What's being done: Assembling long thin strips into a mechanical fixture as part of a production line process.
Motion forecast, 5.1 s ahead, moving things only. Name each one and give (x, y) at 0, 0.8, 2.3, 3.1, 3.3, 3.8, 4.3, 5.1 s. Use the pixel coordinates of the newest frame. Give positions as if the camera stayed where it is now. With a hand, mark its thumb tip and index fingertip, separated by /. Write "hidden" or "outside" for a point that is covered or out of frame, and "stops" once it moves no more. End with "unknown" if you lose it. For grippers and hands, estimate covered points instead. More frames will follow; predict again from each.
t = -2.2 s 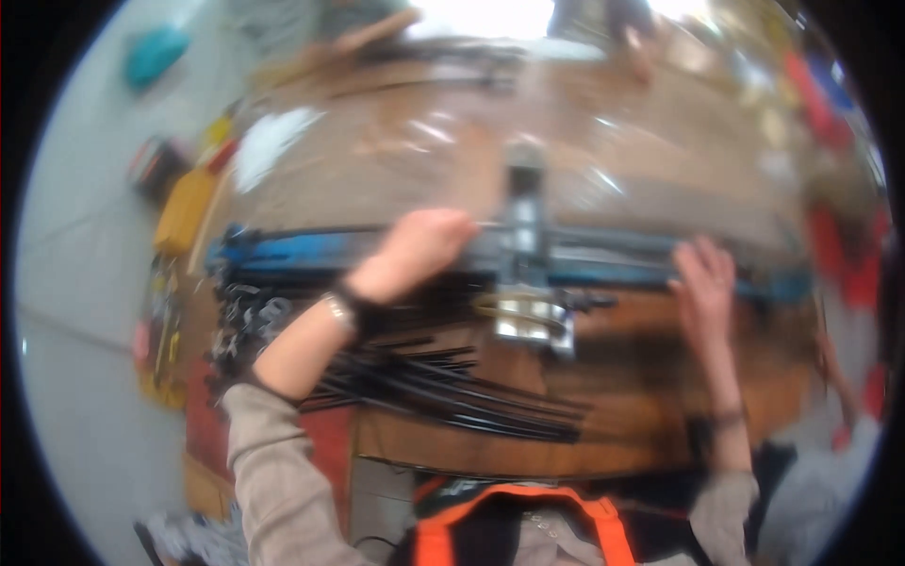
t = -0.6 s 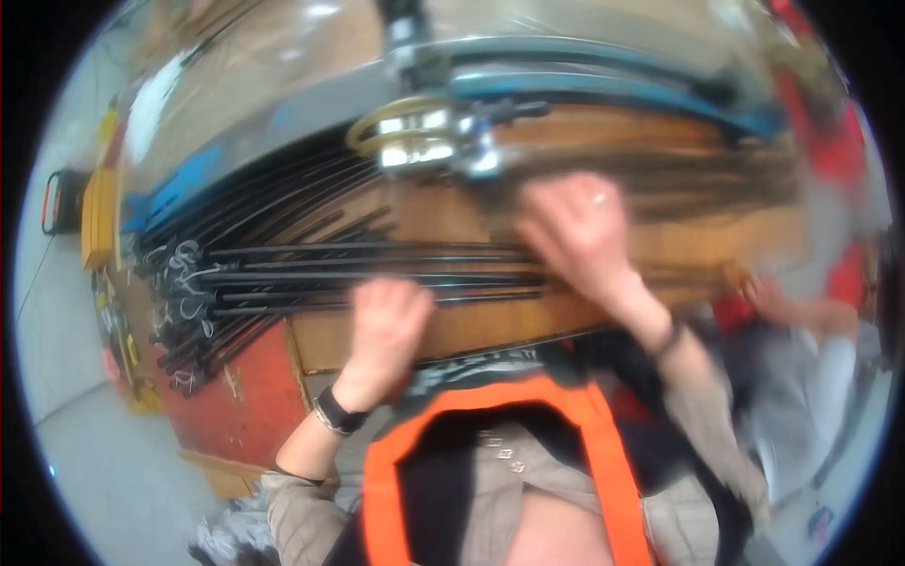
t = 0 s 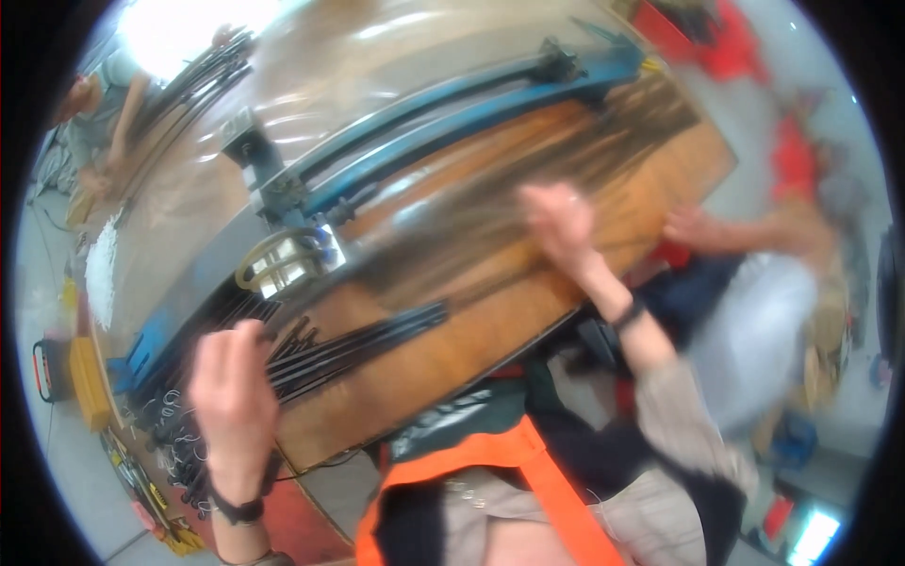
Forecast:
black umbrella shaft: (226, 371) (157, 380) (197, 272) (215, 263) (209, 267) (185, 258) (185, 175) (185, 175)
black umbrella shaft: hidden hidden hidden hidden hidden (287, 383) (295, 365) (129, 340)
long thin coil spring: (523, 209) (202, 142) hidden hidden hidden hidden hidden hidden
dark metal sliding carriage: (556, 64) (556, 64) (530, 73) (553, 65) stops
left hand: (260, 347)/(259, 316) (138, 389)/(127, 370) (247, 218)/(237, 226) (239, 218)/(235, 229) (238, 220)/(234, 230) (207, 237)/(202, 232) (355, 366)/(352, 348) (131, 344)/(123, 314)
right hand: (521, 211)/(522, 189) (244, 200)/(243, 192) (511, 74)/(511, 72) (420, 191)/(407, 173) (397, 202)/(383, 186) (431, 329)/(429, 314) (419, 328)/(411, 317) (453, 188)/(451, 170)

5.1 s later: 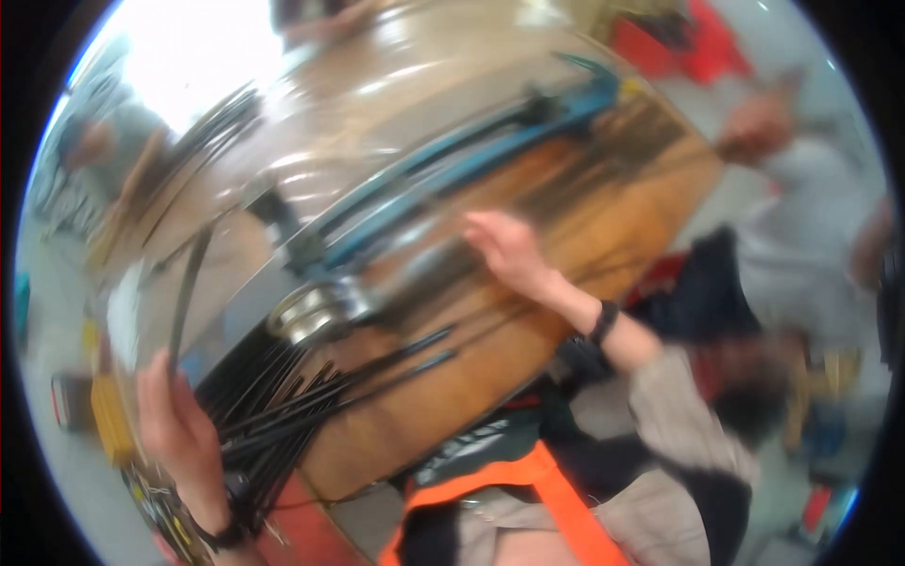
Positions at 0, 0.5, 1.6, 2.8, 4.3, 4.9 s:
black umbrella shaft: (172, 371) (176, 417) (217, 319) (240, 314) (210, 236) (210, 236)
black umbrella shaft: hidden (333, 416) (333, 416) (333, 416) (201, 348) (172, 395)
long thin coil spring: (445, 219) (206, 167) hidden hidden hidden hidden
long thin coil spring: hidden hidden hidden hidden (446, 177) (195, 166)
left hand: (176, 374)/(169, 347) (172, 423)/(159, 404) (269, 268)/(263, 275) (269, 275)/(265, 283) (197, 350)/(186, 324) (168, 396)/(153, 374)
right hand: (465, 235)/(461, 218) (265, 253)/(269, 247) (505, 123)/(502, 120) (413, 264)/(404, 248) (494, 215)/(488, 203) (267, 243)/(266, 236)

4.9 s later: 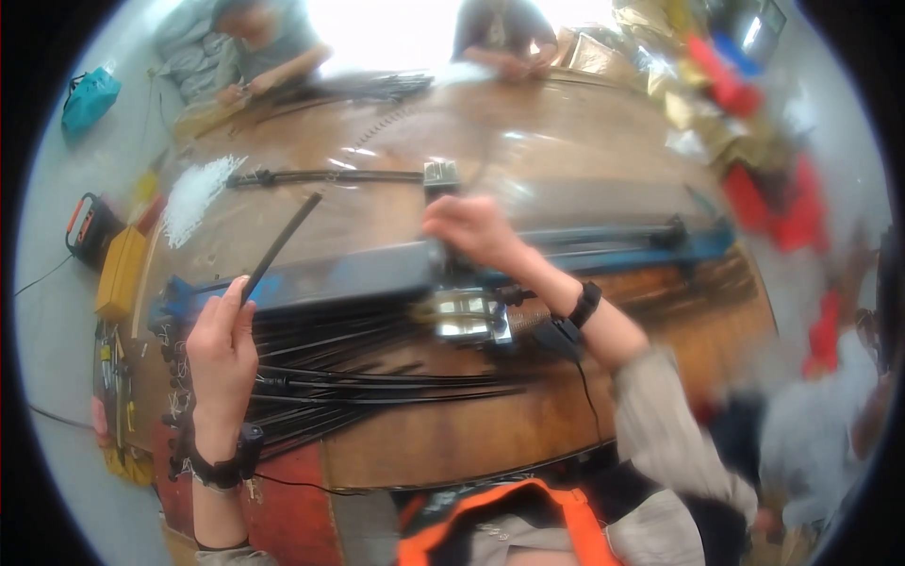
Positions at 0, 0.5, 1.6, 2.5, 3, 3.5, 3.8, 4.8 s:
black umbrella shaft: (238, 304) (233, 304) (308, 261) (347, 265) (320, 235) (331, 188) stops
black umbrella shaft: hidden hidden hidden hidden (390, 396) (384, 387) (362, 369) (248, 292)
long thin coil spring: (396, 113) (351, 149) hidden hidden hidden hidden hidden hidden
long thin coil spring: hidden hidden hidden hidden hidden hidden (613, 324) (389, 180)
dark metal sliding carriage: (670, 235) (670, 235) (650, 237) (668, 238) stops
left hand: (243, 305)/(241, 273) (241, 305)/(240, 278) (420, 247)/(408, 248) (402, 249)/(395, 257) (359, 259)/(362, 246) (440, 404)/(445, 393) (396, 345)/(416, 329) (252, 296)/(250, 271)
right hand: (427, 225)/(426, 218) (455, 234)/(460, 233) (631, 231)/(632, 227) (536, 307)/(533, 295) (522, 408)/(517, 401) (541, 383)/(542, 367) (616, 324)/(616, 310) (416, 236)/(421, 235)

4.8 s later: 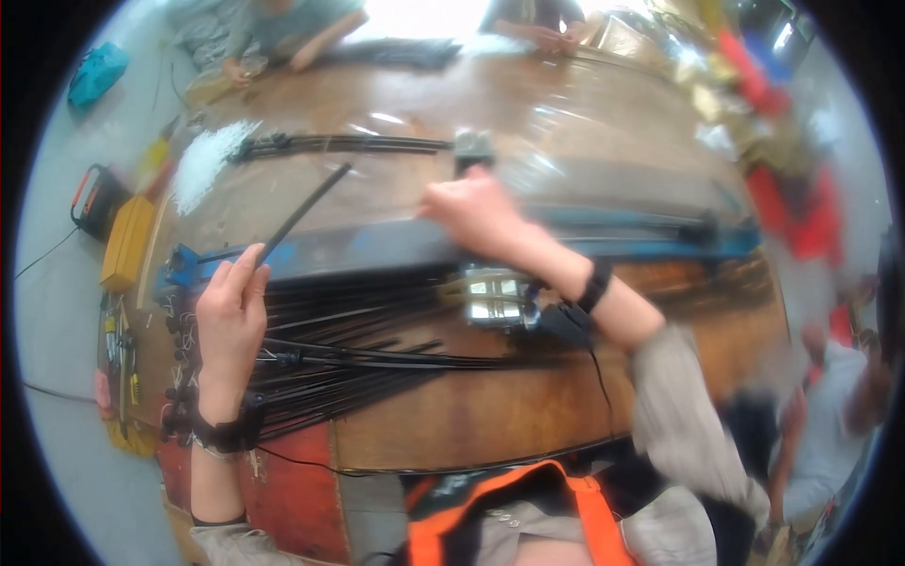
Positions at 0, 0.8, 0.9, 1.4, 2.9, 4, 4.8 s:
black umbrella shaft: (254, 266) (306, 207) (312, 204) (323, 229) (393, 218) (351, 222) (286, 205)
long thin coil spring: (410, 149) (514, 160) (520, 156) hidden hidden hidden hidden
left hand: (258, 271)/(256, 243) (327, 211)/(331, 193) (325, 207)/(331, 189) (418, 219)/(410, 219) (410, 218)/(405, 221) (459, 366)/(468, 349) (350, 204)/(339, 204)
right hand: (436, 208)/(442, 208) (603, 218)/(600, 222) (601, 217)/(593, 221) (672, 218)/(674, 218) (558, 288)/(557, 273) (588, 346)/(595, 331) (560, 370)/(565, 367)

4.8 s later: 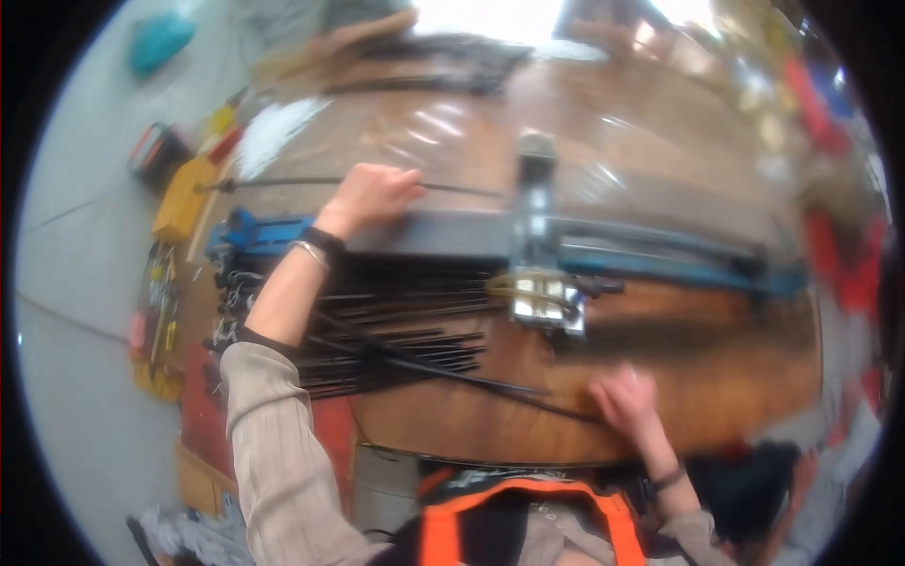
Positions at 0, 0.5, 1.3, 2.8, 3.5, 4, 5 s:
black umbrella shaft: (353, 181) (385, 135) stops
black umbrella shaft: (403, 361) (409, 363) (318, 282) (308, 240) (299, 248) (385, 214) (409, 215)
long thin coil spring: hidden (627, 357) (589, 165) (518, 111) (508, 158) hidden hidden
left hand: (417, 189)/(406, 188) (464, 380)/(471, 369) (326, 282)/(348, 242) (318, 241)/(321, 211) (311, 250)/(314, 226) (487, 217)/(477, 214) (482, 213)/(472, 215)
right hand: (595, 385)/(600, 382) (591, 374)/(596, 370) (603, 209)/(595, 176) (520, 191)/(523, 192) (595, 210)/(595, 216) (721, 250)/(725, 250) (628, 313)/(632, 294)

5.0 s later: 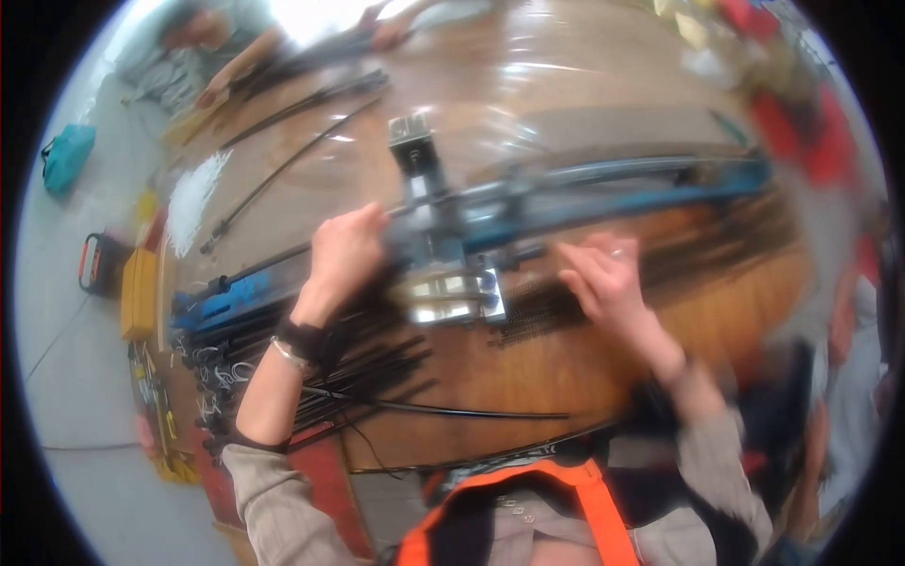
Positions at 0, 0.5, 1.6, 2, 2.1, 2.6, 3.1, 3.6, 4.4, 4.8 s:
black umbrella shaft: (403, 408) (403, 408) (202, 289) (208, 324) (215, 326) (225, 308) (296, 251) (288, 252) (329, 238) (316, 211)
long thin coil spring: hidden hidden (539, 204) (364, 104) (344, 106) (400, 144) hidden hidden hidden hidden
dark metal sliding carriage: (512, 188) (512, 188) (512, 188) (512, 188) (512, 188) (512, 188) (675, 172) (650, 174) (676, 194) (676, 194)
left hand: (381, 218)/(373, 223) (392, 218)/(388, 220) (220, 298)/(213, 268) (204, 328)/(197, 304) (210, 327)/(204, 304) (236, 306)/(231, 287) (385, 224)/(377, 222) (391, 220)/(380, 222) (371, 218)/(366, 221) (322, 226)/(323, 219)
right hand: (569, 269)/(566, 249) (533, 279)/(535, 251) (565, 224)/(559, 213) (394, 192)/(390, 188) (386, 196)/(383, 190) (525, 164)/(521, 166) (652, 165)/(655, 166) (634, 174)/(627, 164) (528, 269)/(524, 246) (529, 348)/(535, 327)

